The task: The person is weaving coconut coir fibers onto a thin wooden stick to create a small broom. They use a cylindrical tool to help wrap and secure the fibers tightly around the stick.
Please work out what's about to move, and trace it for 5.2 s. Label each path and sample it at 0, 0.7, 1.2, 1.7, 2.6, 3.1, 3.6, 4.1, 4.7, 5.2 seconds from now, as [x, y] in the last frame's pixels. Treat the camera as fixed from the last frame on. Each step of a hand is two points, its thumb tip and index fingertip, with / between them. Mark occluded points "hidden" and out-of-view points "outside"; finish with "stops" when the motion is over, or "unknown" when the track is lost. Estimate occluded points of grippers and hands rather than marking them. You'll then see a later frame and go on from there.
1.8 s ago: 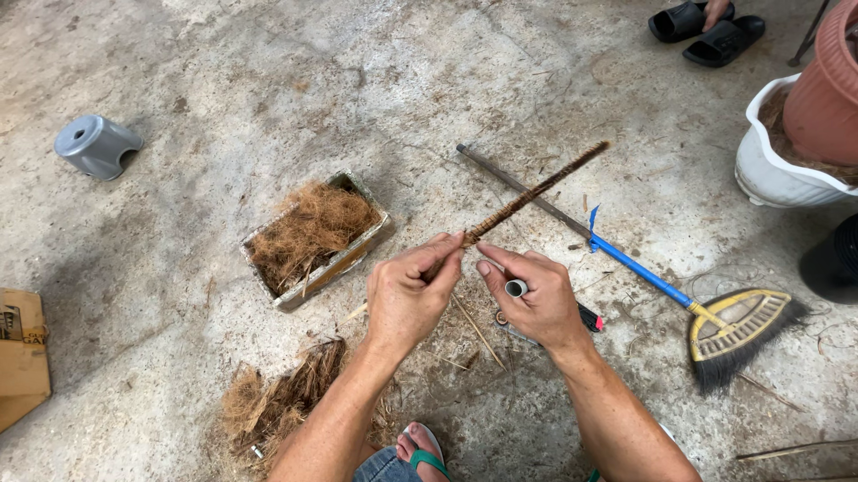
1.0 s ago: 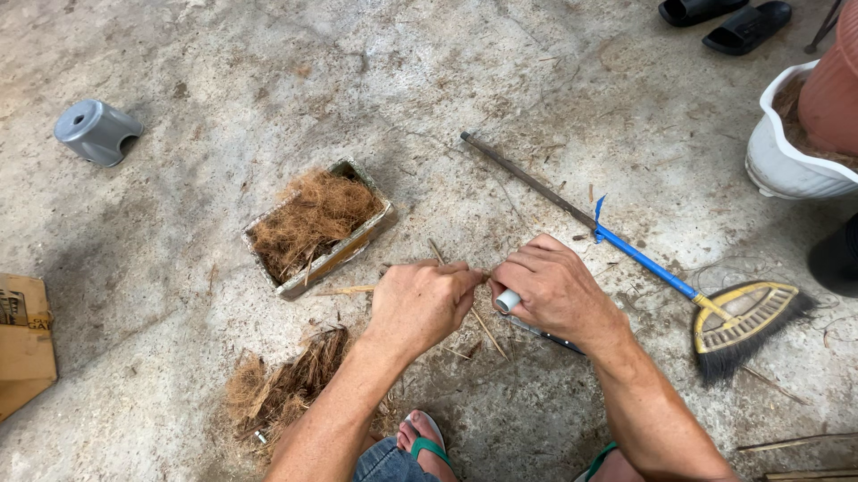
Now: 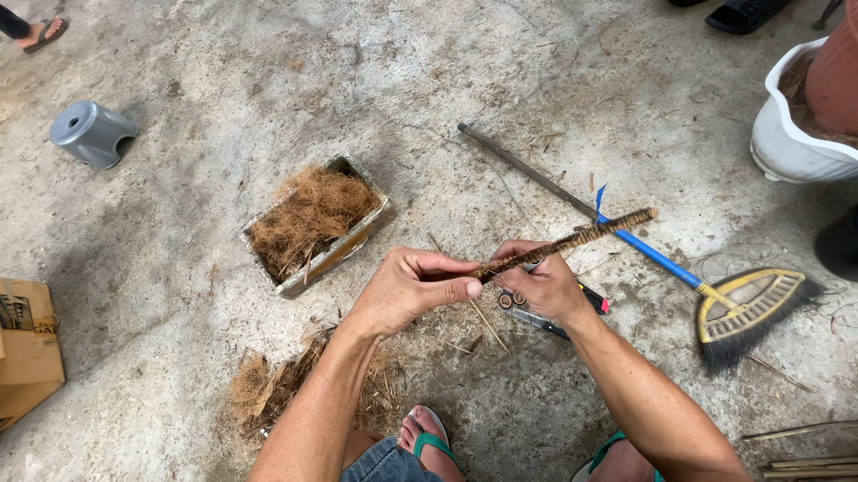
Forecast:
thin stick wrapped with brown coir fibers: [499, 266] [434, 210] [461, 244] [518, 326] [434, 219] [475, 279] [513, 329] [454, 226] [474, 304] [512, 328]
short gray plastic tube spool: [528, 266] [499, 339] [521, 349] [564, 246] [485, 331] [518, 326] [545, 262] [498, 300] [494, 342] [537, 280]
left hand: [473, 291]/[476, 274] [426, 231]/[420, 220] [441, 257]/[438, 254] [497, 333]/[499, 327] [421, 241]/[418, 234] [465, 286]/[461, 280] [496, 344]/[501, 328] [443, 251]/[434, 244] [462, 305]/[460, 310] [483, 344]/[483, 337]
right hand: [501, 275]/[491, 276] [464, 309]/[497, 323] [487, 296]/[517, 322] [523, 256]/[561, 256] [465, 310]/[492, 326] [491, 298]/[512, 305] [515, 286]/[549, 282] [467, 298]/[495, 310] [492, 339]/[501, 329] [511, 306]/[542, 300]

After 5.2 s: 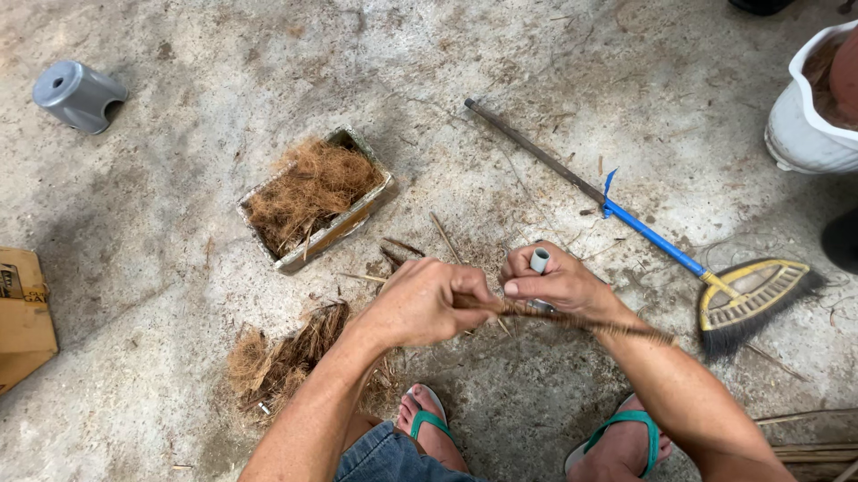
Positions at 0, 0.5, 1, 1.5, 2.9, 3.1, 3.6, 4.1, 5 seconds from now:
thin stick wrapped with brown coir fibers: [512, 309] [482, 227] [474, 238] [522, 318] [508, 222] [538, 277] [533, 293] [500, 220] [552, 247]
short gray plastic tube spool: [539, 261] [491, 295] [476, 334] [547, 255] [538, 249] [542, 253] [539, 256] [520, 252] [561, 265]
left hand: [483, 324]/[483, 318] [470, 242]/[463, 245] [456, 242]/[450, 254] [491, 326]/[492, 324] [485, 250]/[479, 250] [504, 296]/[495, 297] [498, 310]/[491, 307] [467, 240]/[464, 244] [520, 296]/[513, 234]
right hand: [512, 286]/[543, 281] [464, 289]/[491, 299] [476, 319]/[488, 317] [511, 286]/[545, 280] [502, 247]/[492, 235] [505, 262]/[499, 251] [509, 271]/[505, 266] [493, 253]/[493, 261] [526, 257]/[523, 258]

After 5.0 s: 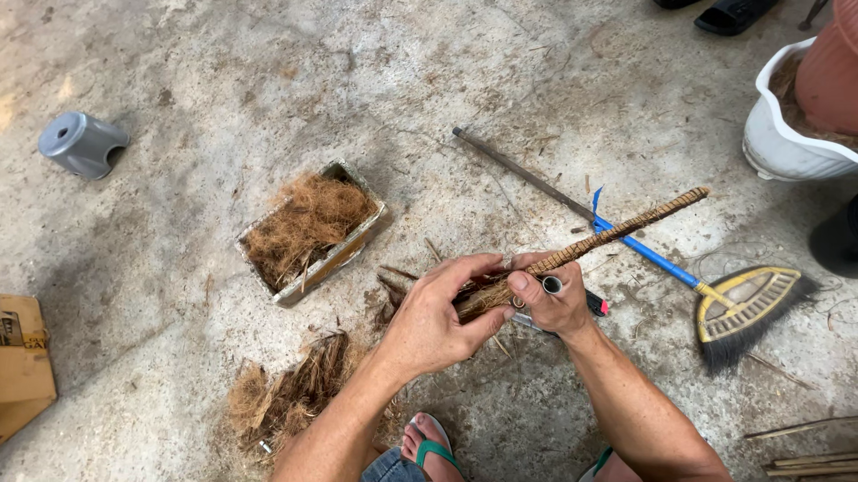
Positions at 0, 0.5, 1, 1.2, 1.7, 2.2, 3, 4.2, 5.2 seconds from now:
thin stick wrapped with brown coir fibers: [539, 268] [533, 289] [539, 284] [542, 282] [544, 275] [532, 267] [518, 258] [467, 232] [533, 345]
short gray plastic tube spool: [551, 285] [542, 307] [557, 298] [560, 298] [560, 291] [554, 289] [539, 281] [469, 342] [552, 272]
left hand: [510, 317]/[500, 257] [500, 325]/[506, 276] [509, 318]/[504, 302] [506, 314]/[507, 302] [509, 308]/[510, 291] [499, 294]/[503, 283] [495, 290]/[497, 278] [433, 257]/[440, 245] [485, 349]/[497, 350]
right hand: [516, 278]/[514, 280] [502, 304]/[519, 308] [516, 297]/[517, 300] [517, 296]/[514, 297] [520, 287]/[515, 286] [519, 285]/[513, 287] [508, 277]/[507, 279] [448, 330]/[478, 330] [522, 304]/[548, 288]

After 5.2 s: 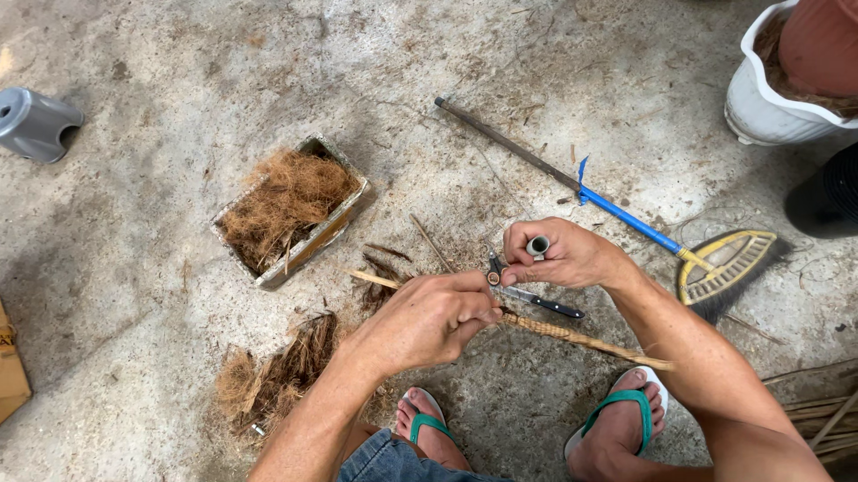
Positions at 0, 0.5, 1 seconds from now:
thin stick wrapped with brown coir fibers: [520, 321] [472, 224] [450, 212]
short gray plastic tube spool: [538, 246] [499, 252] [465, 322]
left hand: [472, 327]/[484, 328] [447, 251]/[449, 245] [429, 231]/[430, 233]
right hand: [508, 280]/[534, 263] [482, 256]/[484, 273] [442, 304]/[477, 305]

